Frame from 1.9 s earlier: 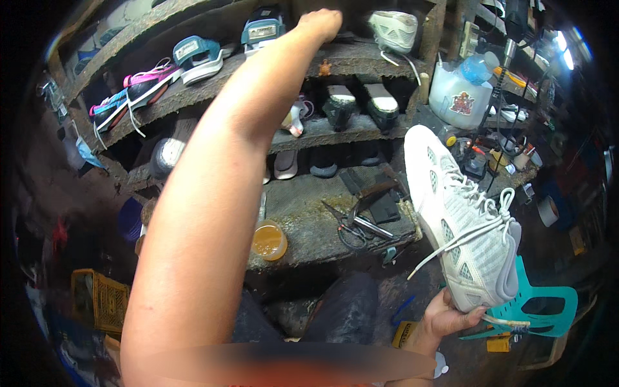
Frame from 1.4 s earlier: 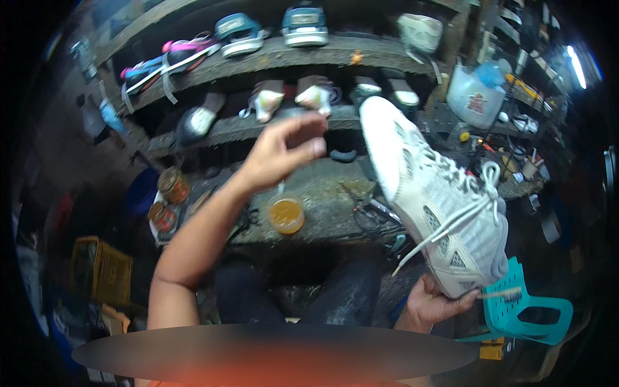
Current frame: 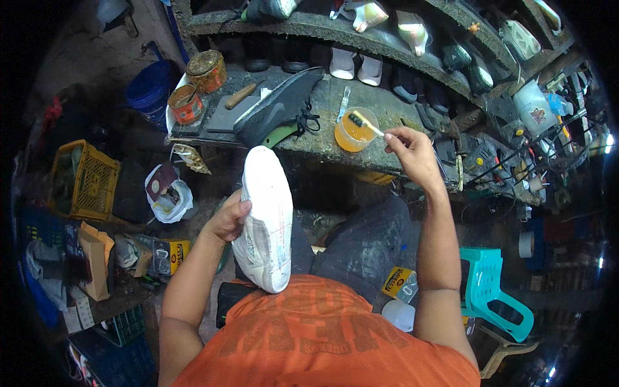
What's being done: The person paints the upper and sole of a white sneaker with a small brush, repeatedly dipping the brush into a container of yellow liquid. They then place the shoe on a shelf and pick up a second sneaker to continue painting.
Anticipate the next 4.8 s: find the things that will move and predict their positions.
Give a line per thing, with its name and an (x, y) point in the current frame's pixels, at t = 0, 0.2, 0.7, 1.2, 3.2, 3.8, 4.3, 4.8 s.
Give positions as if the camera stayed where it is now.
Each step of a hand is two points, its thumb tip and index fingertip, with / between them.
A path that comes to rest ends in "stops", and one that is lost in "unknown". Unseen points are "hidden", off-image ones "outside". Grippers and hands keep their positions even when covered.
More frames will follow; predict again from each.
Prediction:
white sneaker: (265, 220) (275, 208) (296, 192) (300, 185) (313, 218) (314, 216) (313, 218) (306, 219)
small toothbrush with dark bristles: (370, 126) (377, 122) (385, 126) (373, 151) (385, 248) (392, 242) (388, 246) (384, 244)
left hand: (247, 207)/(269, 187) (282, 218)/(278, 168) (307, 230)/(290, 155) (310, 214)/(292, 150) (294, 237)/(329, 185) (288, 235)/(322, 180) (283, 235)/(321, 182) (273, 239)/(313, 182)
right hand: (386, 138)/(384, 137) (391, 138)/(388, 138) (394, 143)/(390, 144) (389, 160)/(387, 163) (399, 250)/(408, 238) (404, 246)/(414, 235) (400, 249)/(410, 239) (400, 247)/(408, 236)

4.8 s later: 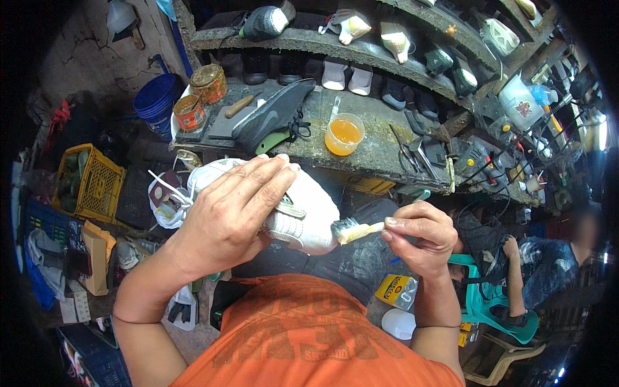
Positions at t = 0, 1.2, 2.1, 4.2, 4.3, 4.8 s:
white sneaker: (288, 204) (292, 230) (289, 250) (213, 192) (215, 190) (242, 194)
small toothbrush with dark bristles: (365, 230) (360, 239) (363, 240) (365, 128) (350, 132) (356, 139)
left hand: (261, 226)/(292, 168) (271, 253)/(292, 192) (279, 288)/(307, 218) (184, 196)/(214, 159) (181, 192)/(207, 171) (231, 185)/(225, 155)
right hand: (381, 235)/(386, 221) (381, 239)/(385, 227) (378, 235)/(385, 224) (387, 140)/(387, 138) (372, 134)/(373, 132) (377, 143)/(377, 140)

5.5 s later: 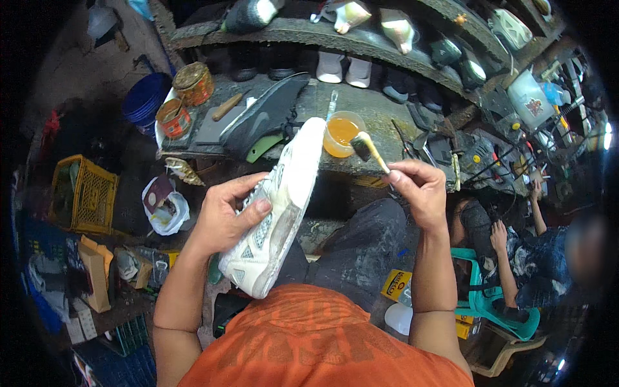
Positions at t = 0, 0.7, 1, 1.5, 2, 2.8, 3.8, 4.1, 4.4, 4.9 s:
white sneaker: (277, 209) (311, 219) (312, 223) (307, 227) (307, 230) (306, 236) (303, 240) (309, 239) (305, 236) (306, 230)
small toothbrush with dark bristles: (374, 155) (397, 179) (401, 183) (391, 195) (389, 203) (385, 213) (396, 223) (378, 211) (401, 211) (392, 197)
left hand: (270, 205)/(270, 178) (277, 257)/(280, 206) (277, 268)/(275, 212) (276, 264)/(276, 211) (281, 264)/(280, 209) (285, 262)/(285, 209) (291, 241)/(297, 202) (299, 237)/(306, 199) (296, 239)/(301, 193) (299, 232)/(299, 189)
right hand: (388, 177)/(385, 169) (406, 196)/(411, 185) (413, 199)/(418, 186) (406, 209)/(412, 198) (405, 214)/(410, 202) (405, 223)/(410, 209) (401, 216)/(412, 197) (378, 200)/(391, 190) (400, 209)/(411, 196) (409, 207)/(417, 196)

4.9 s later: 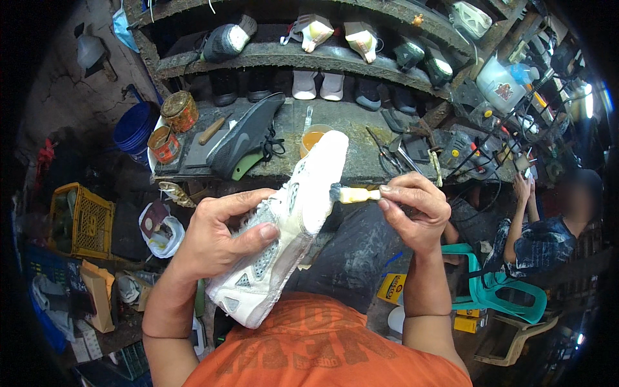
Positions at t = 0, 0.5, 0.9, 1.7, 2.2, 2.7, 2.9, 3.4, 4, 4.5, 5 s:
white sneaker: (282, 230) (287, 222) (283, 219) (282, 217) (283, 214) (282, 210) (282, 210) (282, 208) (282, 207) (282, 209) (271, 206)
small toothbrush with dark bristles: (361, 194) (357, 191) (352, 195) (344, 202) (341, 198) (336, 201) (335, 203) (330, 211) (324, 227) (343, 222) (353, 147)
left hand: (276, 231)/(275, 196) (283, 220)/(280, 185) (283, 214)/(279, 183) (283, 206)/(281, 179) (284, 196)/(283, 177) (284, 190)/(283, 171) (284, 190)/(283, 172) (283, 183)/(282, 169) (284, 180)/(282, 166) (279, 182)/(279, 168) (239, 201)/(262, 179)
right hand: (379, 202)/(383, 190) (376, 200)/(381, 188) (374, 200)/(377, 189) (367, 207)/(370, 195) (367, 203)/(368, 193) (363, 206)/(364, 196) (362, 207)/(363, 197) (358, 214)/(357, 205) (355, 225)/(352, 217) (364, 227)/(366, 215) (364, 172)/(365, 161)

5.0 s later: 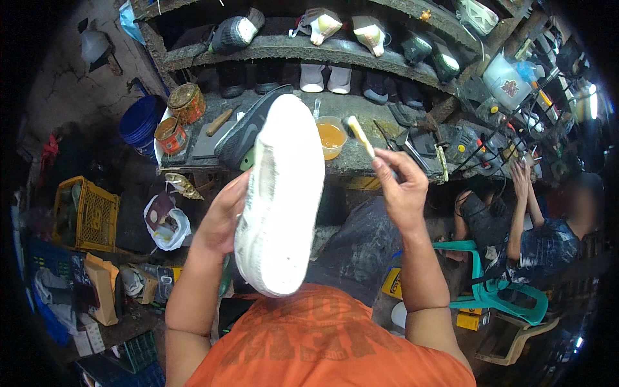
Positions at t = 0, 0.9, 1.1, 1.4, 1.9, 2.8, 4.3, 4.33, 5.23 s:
white sneaker: (280, 195) (230, 169) (232, 175) (247, 173) (269, 179) (285, 180) stops
small toothbrush with dark bristles: (363, 138) (339, 145) (339, 144) (345, 141) (333, 187) (338, 212) (351, 237) (354, 233) (335, 220)
left hand: (249, 190)/(271, 169) (201, 195)/(207, 152) (203, 194)/(211, 155) (226, 188)/(223, 152) (250, 180)/(248, 150) (274, 204)/(260, 148) (280, 192)/(263, 144) stops
right hand: (373, 164)/(374, 152) (359, 151)/(359, 148) (359, 153)/(360, 151) (363, 151)/(362, 150) (357, 201)/(354, 193) (364, 218)/(362, 207) (363, 232)/(364, 216) (363, 227)/(366, 210) (360, 226)/(358, 215)

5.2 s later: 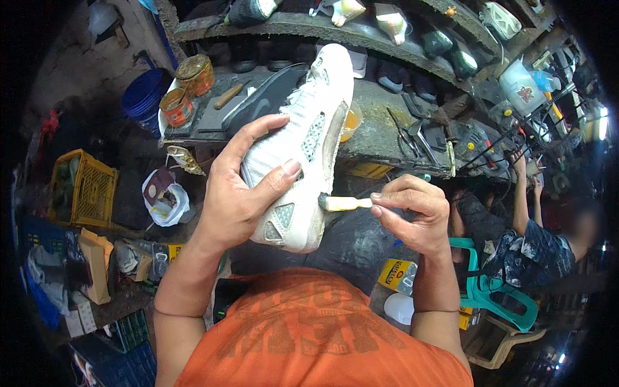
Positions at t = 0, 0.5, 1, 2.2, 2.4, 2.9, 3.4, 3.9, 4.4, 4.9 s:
white sneaker: (300, 155) (298, 154) (297, 155) (307, 88) (297, 88) (244, 185) (261, 188) (265, 183) (296, 189) (301, 198)
small toothbrush with dark bristles: (349, 203) (343, 215) (343, 239) (386, 163) (391, 151) (358, 111) (361, 107) (360, 121) (383, 196) (379, 203)
left hand: (298, 168)/(285, 121) (299, 163)/(286, 121) (292, 148)/(286, 115) (321, 204)/(292, 168) (301, 179)/(283, 153) (191, 205)/(206, 181) (213, 193)/(230, 169) (236, 188)/(238, 184) (269, 218)/(258, 199) (283, 253)/(264, 222)
right hand: (374, 211)/(374, 199) (373, 217)/(373, 206) (374, 221)/(373, 208) (363, 158)/(336, 148) (365, 158)/(346, 140) (380, 125)/(383, 120) (376, 126)/(378, 123) (372, 141)/(371, 140) (400, 213)/(403, 198) (399, 219)/(404, 205)

